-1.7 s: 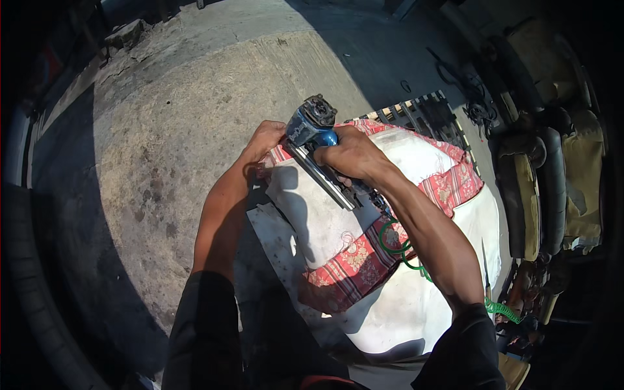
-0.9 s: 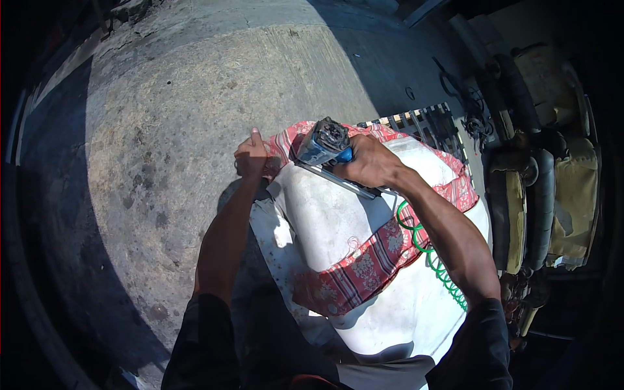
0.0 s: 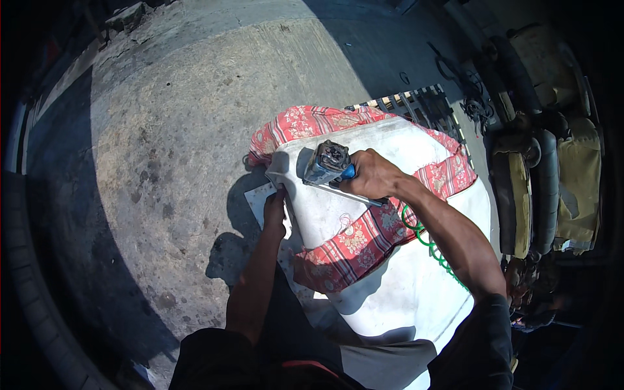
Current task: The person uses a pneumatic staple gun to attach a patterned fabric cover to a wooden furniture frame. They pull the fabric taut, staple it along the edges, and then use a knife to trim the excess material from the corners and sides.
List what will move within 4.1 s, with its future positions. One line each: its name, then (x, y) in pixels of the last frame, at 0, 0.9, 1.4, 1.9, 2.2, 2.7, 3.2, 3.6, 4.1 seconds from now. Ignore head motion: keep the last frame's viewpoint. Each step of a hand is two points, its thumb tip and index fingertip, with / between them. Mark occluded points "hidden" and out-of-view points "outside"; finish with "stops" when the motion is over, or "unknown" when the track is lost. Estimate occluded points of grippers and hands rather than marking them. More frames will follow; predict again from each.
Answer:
blue pneumatic staple gun: (330, 168) (332, 173) (328, 184) (332, 189) (354, 193) (348, 218) (339, 199) (369, 221) (361, 238)
white and red floral fabric cover: (380, 234) (376, 236) (383, 234) (377, 234) (388, 240) (385, 254) (385, 247) (378, 258) (393, 211)
left hand: (281, 186)/(287, 193) (270, 179)/(276, 178) (264, 172)/(263, 175) (253, 175)/(253, 178) (278, 226)/(281, 220) (262, 214)/(256, 216) (278, 206)/(269, 207) (279, 255)/(278, 249) (284, 241)/(276, 243)
right hand: (345, 186)/(350, 180) (347, 190)/(350, 184) (349, 199)/(347, 193) (357, 205)/(350, 196) (371, 212)/(369, 203) (370, 231)/(362, 223) (363, 216)/(358, 207) (387, 242)/(384, 233) (381, 252)/(375, 244)

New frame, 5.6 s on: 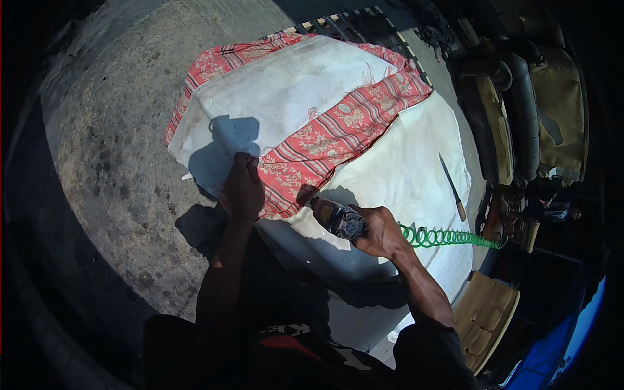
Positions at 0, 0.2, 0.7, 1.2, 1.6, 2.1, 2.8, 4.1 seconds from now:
blue pneumatic staple gun: (340, 219) (330, 209) (291, 168) (315, 182) (309, 191) (322, 206) (340, 219) (411, 251)
long knife with wooden handle: (452, 187) (452, 187) (452, 187) (452, 187) (452, 187) (452, 187) (452, 187) (436, 176)
white and red floral fabric cover: (341, 151) (344, 153) (354, 141) (349, 148) (346, 146) (347, 149) (346, 147) (322, 147)
left hand: (255, 160)/(250, 157) (251, 159)/(245, 159) (245, 155)/(244, 158) (263, 205)/(272, 211) (255, 186)/(265, 183) (258, 185)/(264, 190) (261, 182)/(264, 181) (145, 125)/(145, 134)
right hand: (356, 233)/(346, 214) (348, 222)/(337, 206) (311, 184)/(305, 171) (332, 199)/(334, 191) (328, 205)/(330, 198) (337, 214)/(338, 208) (352, 234)/(353, 227) (449, 201)/(454, 192)

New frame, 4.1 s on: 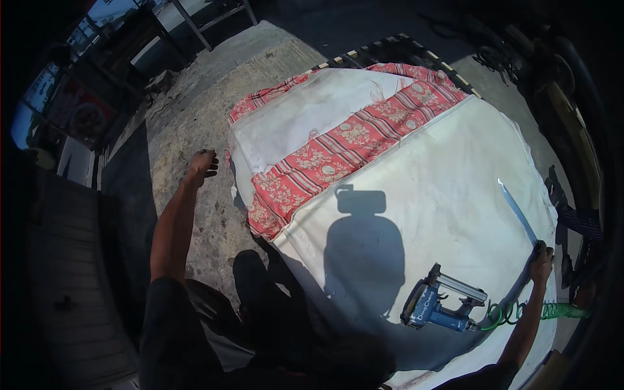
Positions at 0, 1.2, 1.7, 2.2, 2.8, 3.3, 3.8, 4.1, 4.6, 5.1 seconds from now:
long knife with wooden handle: (523, 220) (239, 135) (234, 114) (235, 124) (259, 172) (252, 145) (267, 195) (264, 195) (296, 252) (321, 280)
white and red floral fabric cover: (380, 185) (383, 178) (372, 178) (346, 163) (279, 182) (339, 203) (341, 217) (324, 218) (352, 221) (399, 255)
strip of white and red fabric: hidden hidden hidden hidden (228, 191) (233, 206) (253, 236) (258, 244) (274, 267) (305, 292)
left hand: (214, 149)/(216, 156) (237, 120)/(242, 127) (240, 119)/(242, 123) (222, 135)/(225, 141) (187, 162)/(189, 168) (245, 177)/(239, 155) (273, 184)/(277, 188) (262, 211)/(264, 207) (255, 258)/(254, 250) (320, 298)/(318, 286)
right hand: (539, 253)/(545, 240) (267, 180)/(275, 160) (255, 138)/(258, 128) (258, 144)/(262, 132) (295, 205)/(302, 187) (276, 204)/(293, 190) (302, 222)/(316, 217) (296, 221)/(303, 208) (344, 288)/(354, 275) (355, 298)/(364, 293)

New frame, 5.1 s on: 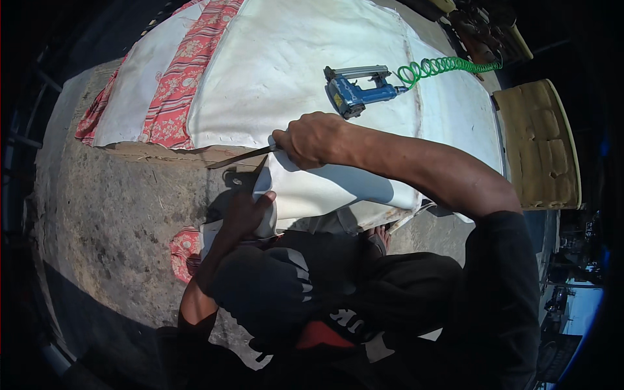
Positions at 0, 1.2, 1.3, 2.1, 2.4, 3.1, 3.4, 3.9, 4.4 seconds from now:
long knife with wooden handle: (249, 155) (373, 173) (377, 175) (438, 168) (444, 176) (473, 196) (467, 195) (502, 209) (499, 209)
white and red floral fabric cover: (283, 78) (359, 118) (358, 118) (378, 126) (391, 126) (403, 129) (379, 120) (446, 136) (430, 129)
strip of white and red fabric: (258, 219) (314, 268) (315, 273) (362, 235) (379, 229) (416, 241) (426, 237) (458, 270) (445, 276)
left hand: (272, 200)/(260, 200) (309, 299)/(292, 295) (309, 307)/(294, 303) (401, 202)/(387, 193) (409, 204)/(405, 210) (393, 275)/(386, 268) (441, 220)/(428, 205) (438, 278)/(442, 271) (428, 282)/(429, 278)
right hand: (290, 147)/(293, 143) (395, 173)/(387, 168) (402, 172)/(395, 169) (455, 176)/(452, 171) (459, 180)/(456, 175) (487, 199)/(488, 194) (474, 196)/(476, 192) (512, 214)/(510, 208) (508, 207)/(508, 204)

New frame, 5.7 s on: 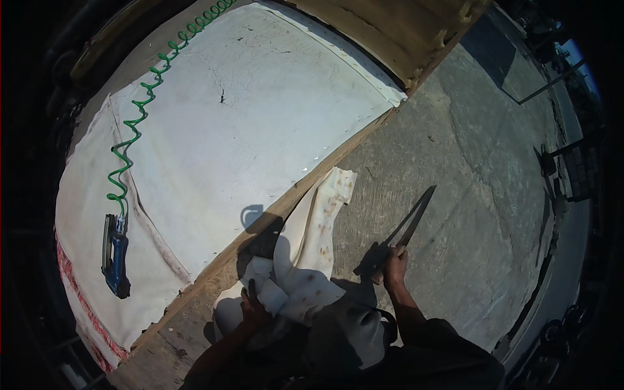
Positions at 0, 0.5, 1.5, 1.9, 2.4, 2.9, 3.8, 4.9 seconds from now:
long knife with wooden handle: (411, 224) (400, 119) (268, 85) stops
white and red floral fabric cover: (156, 214) (156, 214) (156, 214) (156, 214) (156, 214) (156, 214) (146, 244) (126, 246)
strip of white and red fabric: (293, 268) (240, 305) outside outside outside stops
left hand: (267, 297)/(262, 283) (195, 352)/(194, 340) outside unknown
right hand: (393, 244)/(392, 247) (373, 175)/(392, 161) outside (136, 383)/(144, 387) (73, 339)/(79, 342) (60, 273)/(65, 271) (53, 253)/(54, 247) (35, 269)/(36, 267)

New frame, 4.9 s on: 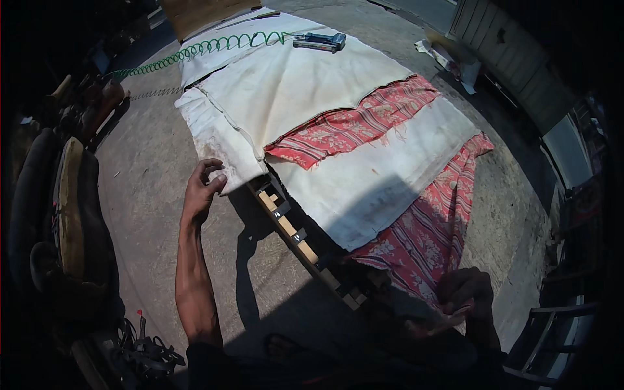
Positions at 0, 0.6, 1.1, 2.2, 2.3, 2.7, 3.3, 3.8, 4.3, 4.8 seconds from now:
blue pneumatic staple gun: (320, 42) (320, 42) (320, 42) (320, 42) (320, 42) (320, 42) (320, 42) (320, 42) (317, 43) (299, 83)
white and red floral fabric cover: (322, 112) (325, 110) (303, 114) (322, 116) (321, 113) (318, 115) (315, 119) (304, 124) (298, 129) (307, 139)
left hand: (225, 176)/(220, 166) (218, 188)/(214, 185) (223, 188)/(227, 188) (267, 218)/(253, 210) (292, 213)/(284, 223) (263, 190)/(264, 200) (263, 197)/(260, 206) (269, 207)/(267, 215) (273, 209)/(272, 220) (273, 204)/(271, 213)
right hand: (454, 309)/(445, 307) (385, 320)/(374, 317) (380, 314)/(369, 314) (389, 320)/(377, 322) (393, 323)/(379, 328) (380, 322)/(366, 327) (379, 228)/(369, 227) (329, 53)/(329, 48) (323, 51)/(332, 46) (307, 78)/(298, 81)

